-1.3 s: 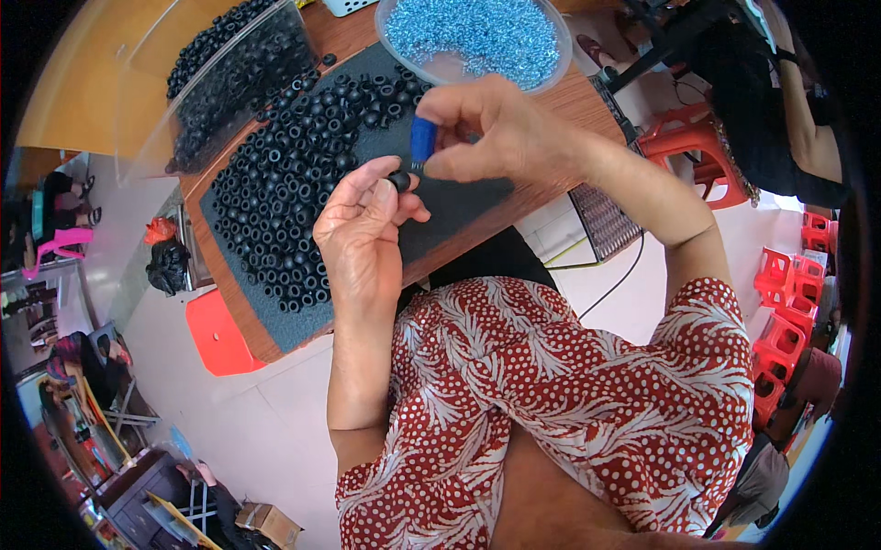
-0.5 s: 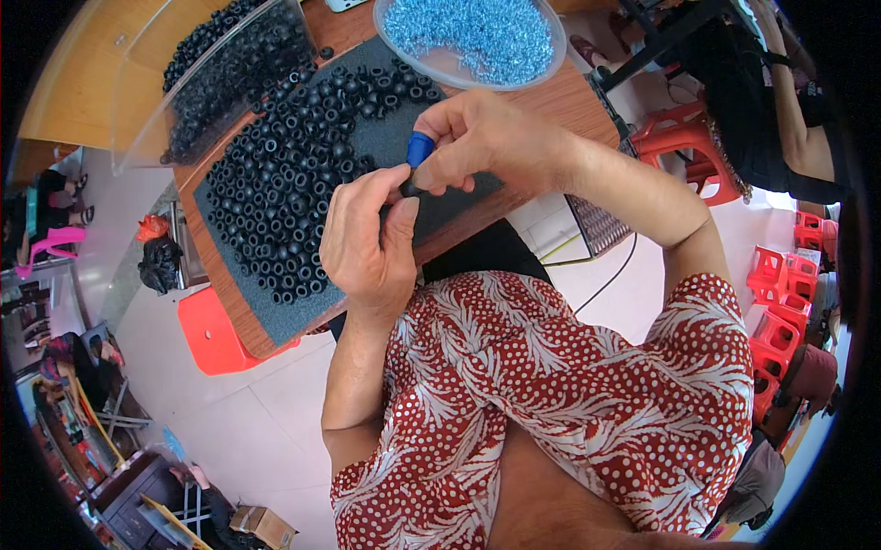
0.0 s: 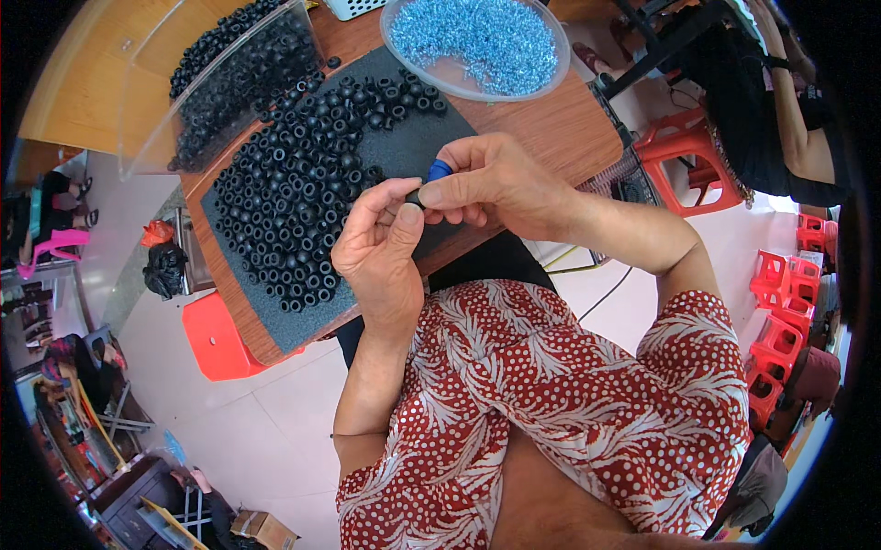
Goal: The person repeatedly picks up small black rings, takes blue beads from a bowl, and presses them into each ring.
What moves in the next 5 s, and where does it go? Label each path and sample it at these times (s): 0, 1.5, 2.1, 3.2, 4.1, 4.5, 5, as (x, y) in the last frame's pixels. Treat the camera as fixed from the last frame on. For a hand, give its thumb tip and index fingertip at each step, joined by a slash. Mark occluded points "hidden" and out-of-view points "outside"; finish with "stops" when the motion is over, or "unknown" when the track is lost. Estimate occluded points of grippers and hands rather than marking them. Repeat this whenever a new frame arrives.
small black ring: (414, 199) (391, 208) (383, 201) (388, 197) (385, 192) (394, 188) (402, 193)
left hand: (417, 203)/(410, 179) (387, 209)/(390, 189) (377, 205)/(382, 183) (387, 201)/(389, 185) (385, 196)/(387, 179) (387, 193)/(393, 180) (385, 191)/(396, 184)
right hand: (428, 195)/(439, 199) (392, 134)/(402, 123) (403, 140)/(414, 131) (400, 187)/(408, 188) (412, 190)/(416, 177) (417, 189)/(425, 179) (423, 204)/(420, 165)

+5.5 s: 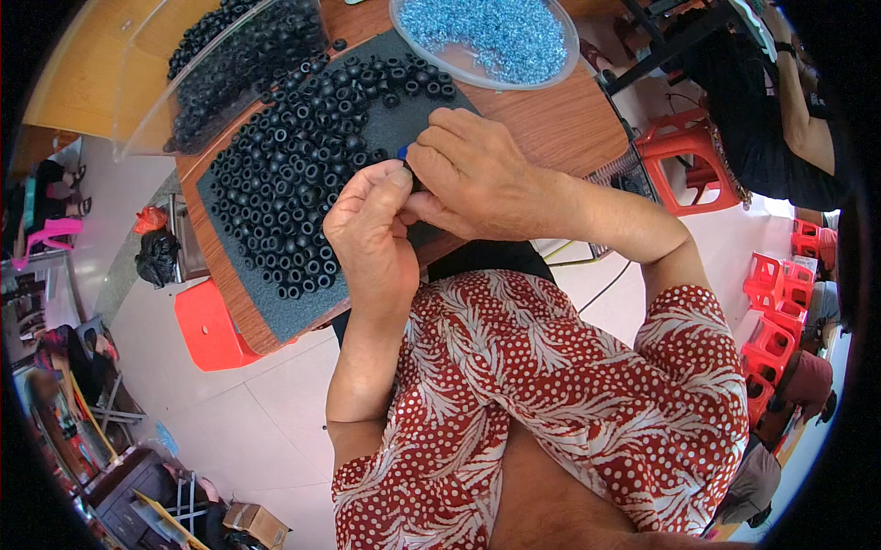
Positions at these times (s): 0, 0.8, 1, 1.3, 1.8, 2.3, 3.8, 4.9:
left hand: (391, 172)/(411, 161) (389, 179)/(425, 176) (389, 174)/(426, 176) (400, 184)/(424, 180) (402, 184)/(425, 173) (395, 180)/(416, 169) stops
right hand: (417, 199)/(432, 173) (427, 197)/(441, 177) (425, 202)/(440, 178) (431, 201)/(433, 194) (437, 184)/(439, 179) (432, 181)/(420, 163) (435, 169)/(433, 157) (422, 204)/(441, 179)

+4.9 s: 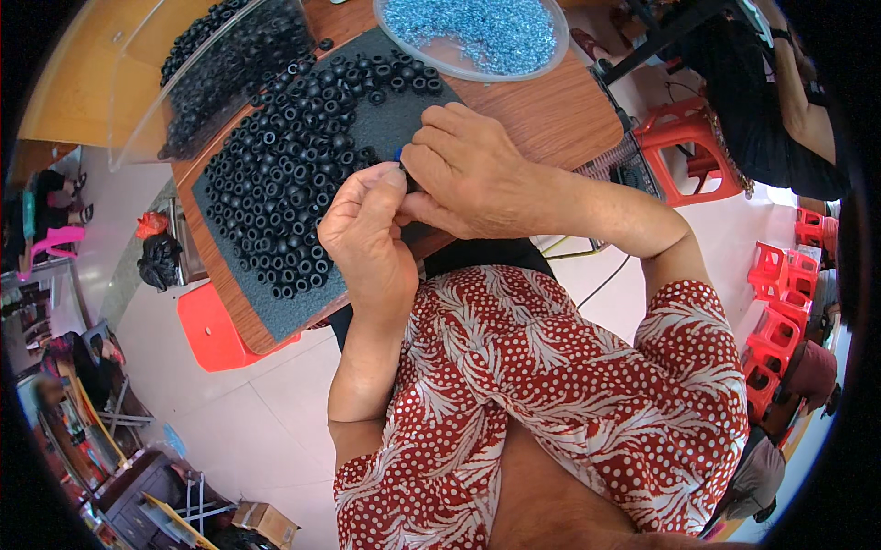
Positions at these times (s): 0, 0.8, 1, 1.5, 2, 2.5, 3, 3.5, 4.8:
small black ring: (410, 181) (414, 182) (415, 182) (418, 182) (426, 191) hidden hidden hidden hidden
left hand: (385, 172)/(400, 166) (398, 174)/(418, 168) (406, 174)/(424, 176) (398, 176)/(418, 171) (410, 190)/(429, 176) (418, 182)/(440, 176) (398, 159)/(393, 136) (435, 132)/(440, 110) (414, 153)/(418, 146)
right hand: (413, 200)/(431, 173) (421, 194)/(442, 174) (424, 201)/(441, 179) (424, 193)/(446, 171) (439, 201)/(461, 183) (444, 204)/(466, 186) outside outside (458, 53)/(455, 49)

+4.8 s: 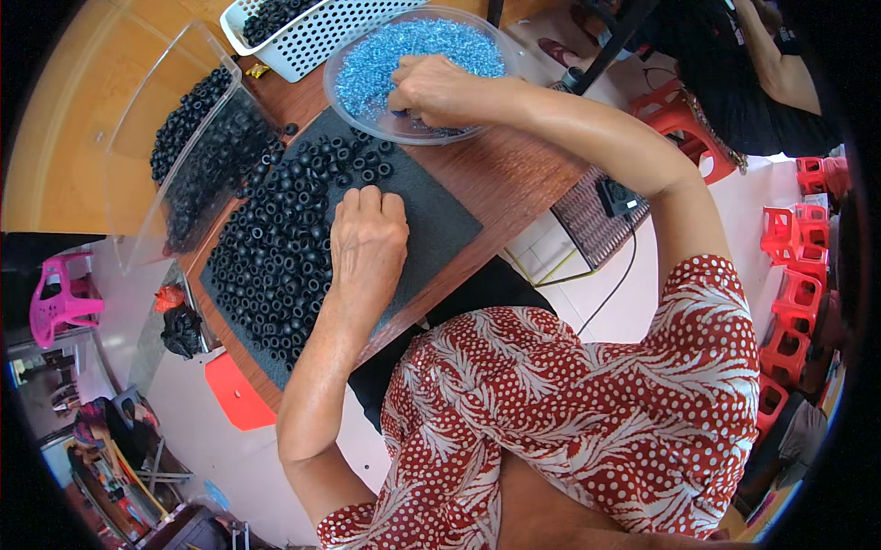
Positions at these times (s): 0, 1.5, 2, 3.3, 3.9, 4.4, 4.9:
small black ring: hidden (360, 233) (367, 248) (407, 258) (408, 268) stops
left hand: (388, 222)/(389, 215) (358, 239)/(347, 217) (372, 254)/(347, 228) (414, 265)/(407, 243) (415, 275)/(410, 253) stops
right hand: (415, 109)/(411, 106) (378, 205)/(373, 196) (373, 244)/(372, 229) (375, 185)/(354, 190) (352, 196)/(329, 205) (357, 191)/(347, 194) (349, 200)/(346, 184)

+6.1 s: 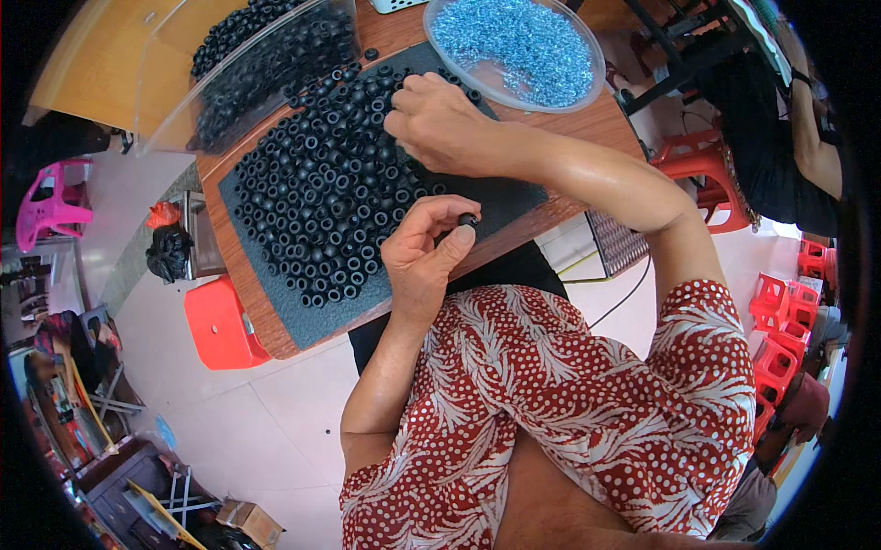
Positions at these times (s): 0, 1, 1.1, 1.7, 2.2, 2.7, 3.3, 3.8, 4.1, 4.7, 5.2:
small black ring: (468, 221) (467, 220) (467, 219) (411, 188) (402, 187) (421, 187) (427, 190) stops
small black cap piece: hidden hidden hidden (429, 162) (423, 173) (430, 165) (434, 179) (434, 179) (433, 179) (435, 180) hidden
left hand: (472, 228)/(470, 208) (472, 228)/(469, 207) (473, 228)/(467, 206) (412, 193)/(410, 175) (402, 190)/(398, 171) (413, 193)/(416, 171) (428, 195)/(422, 173) (428, 196)/(424, 174) (426, 198)/(422, 176) (433, 195)/(427, 176) (431, 198)/(430, 181)
right hand: (404, 140)/(408, 132) (402, 136)/(401, 126) (403, 135)/(404, 124) (442, 164)/(440, 157) (443, 183)/(437, 164) (447, 176)/(436, 152) (447, 188)/(445, 174) (447, 186)/(451, 175) (448, 187)/(445, 173) (446, 188)/(452, 181) (450, 192)/(453, 179)

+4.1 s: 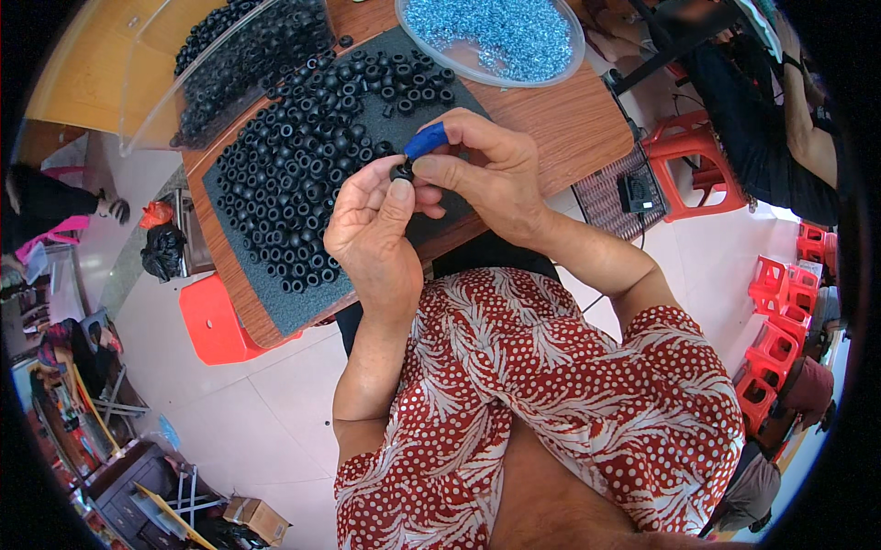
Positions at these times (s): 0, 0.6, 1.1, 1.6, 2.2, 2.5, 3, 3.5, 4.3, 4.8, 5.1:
small black ring: (402, 173) (407, 171) (409, 175) (416, 180) (421, 188) (420, 184) (418, 178) (415, 173) (426, 183) hidden hidden
left hand: (402, 180)/(399, 159) (409, 177)/(404, 159) (407, 180)/(407, 163) (408, 179)/(414, 163) (405, 172)/(418, 169) (408, 171)/(419, 165) (416, 176)/(419, 161) (403, 168)/(415, 159) (409, 173)/(440, 183) (375, 180)/(389, 170) (365, 197)/(355, 184)
right hand: (425, 168)/(421, 154) (423, 170)/(429, 162) (428, 173)/(430, 160) (434, 170)/(432, 160) (441, 179)/(441, 168) (435, 170)/(438, 156) (435, 166)/(440, 151) (427, 195)/(438, 165) (444, 197)/(452, 177) (428, 89)/(462, 73) unknown

